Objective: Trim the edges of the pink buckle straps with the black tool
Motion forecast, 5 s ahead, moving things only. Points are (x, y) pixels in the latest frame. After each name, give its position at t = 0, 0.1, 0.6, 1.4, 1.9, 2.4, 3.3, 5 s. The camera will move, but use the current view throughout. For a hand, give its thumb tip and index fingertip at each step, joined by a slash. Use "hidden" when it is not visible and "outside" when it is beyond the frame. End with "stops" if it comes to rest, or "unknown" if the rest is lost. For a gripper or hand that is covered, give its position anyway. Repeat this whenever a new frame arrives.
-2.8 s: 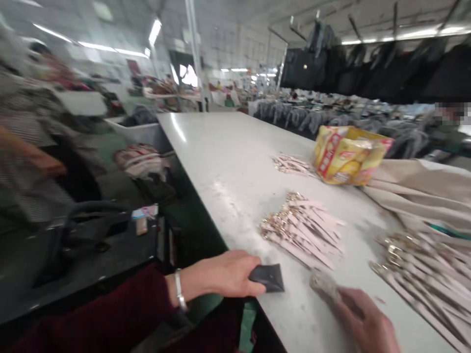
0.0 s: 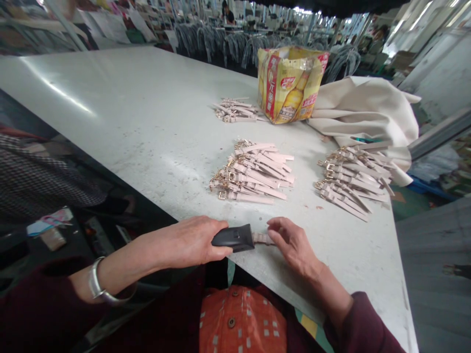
black electric trimmer: (234, 238) (233, 237) (232, 233) (255, 234) (254, 233) (241, 215) (236, 229) (212, 222)
pink buckle strap: (264, 238) (263, 237) (263, 239) (273, 238) (271, 239) (262, 238) (262, 240) (326, 194)
left hand: (227, 249)/(223, 251) (226, 248)/(222, 250) (229, 241)/(221, 243) (251, 245)/(241, 242) (249, 244)/(240, 243) (239, 227)/(233, 222) (232, 240)/(224, 241) (211, 230)/(203, 237)
right hand: (268, 232)/(267, 232) (268, 242)/(266, 238) (267, 245)/(262, 242) (272, 243)/(265, 240) (271, 244)/(265, 241) (270, 243)/(265, 241) (271, 247)/(266, 240) (297, 190)/(300, 180)

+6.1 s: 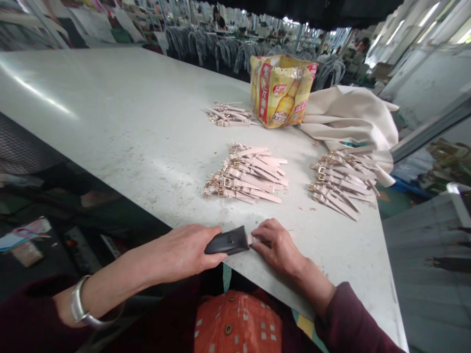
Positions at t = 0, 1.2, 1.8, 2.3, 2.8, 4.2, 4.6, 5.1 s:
black electric trimmer: (228, 242) (236, 231) (243, 237) (254, 240) (257, 238) (236, 245) (243, 245) (245, 241)
pink buckle strap: (254, 239) (262, 245) (266, 246) (274, 247) (273, 246) (263, 248) (265, 245) (266, 244)
left hand: (223, 254)/(216, 255) (233, 243)/(224, 246) (239, 245)/(230, 248) (251, 253)/(240, 250) (254, 250)/(243, 246) (233, 260)/(223, 260) (243, 254)/(230, 256) (245, 249)/(228, 250)
right hand: (254, 246)/(250, 241) (264, 252)/(261, 247) (264, 251)/(261, 247) (268, 255)/(261, 222) (270, 256)/(260, 222) (270, 248)/(265, 253) (269, 250)/(269, 243) (269, 251)/(262, 226)

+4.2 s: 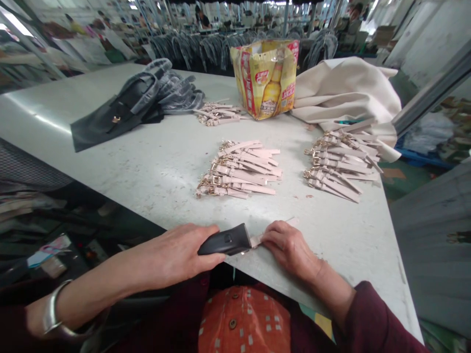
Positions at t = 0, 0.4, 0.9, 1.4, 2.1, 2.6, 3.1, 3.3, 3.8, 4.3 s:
black electric trimmer: (227, 241) (234, 240) (236, 236) (237, 233) (236, 236) (231, 223) (199, 230) (197, 235) (198, 238) (216, 240)
pink buckle strap: (257, 241) (260, 237) (261, 237) (260, 237) (259, 238) (262, 230) (323, 174) hidden hidden hidden
pink buckle strap: hidden hidden hidden hidden hidden (223, 191) (223, 191) (223, 191) (245, 199) (254, 239)
left hand: (223, 256)/(215, 257) (232, 249)/(222, 252) (234, 244)/(221, 246) (235, 242)/(222, 242) (237, 241)/(223, 246) (230, 231)/(224, 236) (199, 238)/(191, 244) (194, 245)/(189, 251) (193, 251)/(190, 254) (212, 255)/(206, 255)
right hand: (266, 240)/(261, 246) (266, 242)/(264, 235) (266, 243)/(256, 219) (265, 244)/(256, 219) (265, 243)/(257, 221) (270, 234)/(265, 217) (313, 171)/(317, 170) (252, 185)/(254, 175) (250, 203)/(246, 199) (258, 243)/(256, 241)

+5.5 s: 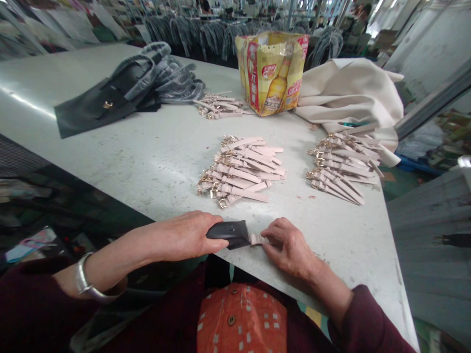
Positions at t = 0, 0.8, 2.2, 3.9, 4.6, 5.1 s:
black electric trimmer: (229, 233) (230, 235) (237, 241) (253, 243) (226, 240) (235, 231)
left hand: (224, 244)/(217, 246) (225, 245)/(217, 249) (233, 251)/(224, 255) (250, 263)/(242, 254) (222, 251)/(216, 253) (234, 243)/(223, 248)
right hand: (266, 244)/(259, 242) (256, 239)/(256, 247) (266, 249)/(260, 243) (265, 247)/(268, 254) (268, 248)/(267, 247) (271, 250)/(268, 246)

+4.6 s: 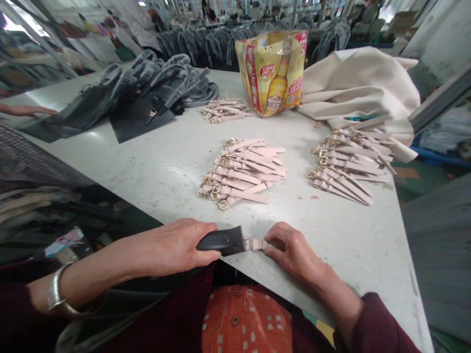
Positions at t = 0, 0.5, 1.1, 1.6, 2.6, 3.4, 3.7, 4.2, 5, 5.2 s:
black electric trimmer: (222, 241) (232, 233) (251, 238) (245, 240) (250, 243) (235, 236) hidden hidden (194, 239) (210, 244)
pink buckle strap: (261, 244) (265, 244) (268, 246) (269, 243) (271, 242) (267, 239) (287, 208) hidden hidden hidden
pink buckle strap: (242, 195) (242, 195) (242, 195) (242, 195) (242, 195) (242, 195) (242, 195) (242, 195) (257, 220) (265, 234)
pink buckle strap: hidden hidden hidden hidden hidden hidden hidden hidden (254, 216) (266, 214)
left hand: (217, 252)/(213, 254) (230, 244)/(220, 249) (245, 248)/(234, 243) (243, 252)/(234, 246) (244, 257)/(236, 252) (231, 249)/(223, 252) unknown
right hand: (268, 249)/(266, 248) (270, 252)/(267, 248) (268, 250)/(266, 248) (270, 252)/(267, 247) (281, 251)/(261, 221) (268, 250)/(265, 245) (290, 215)/(290, 211) unknown

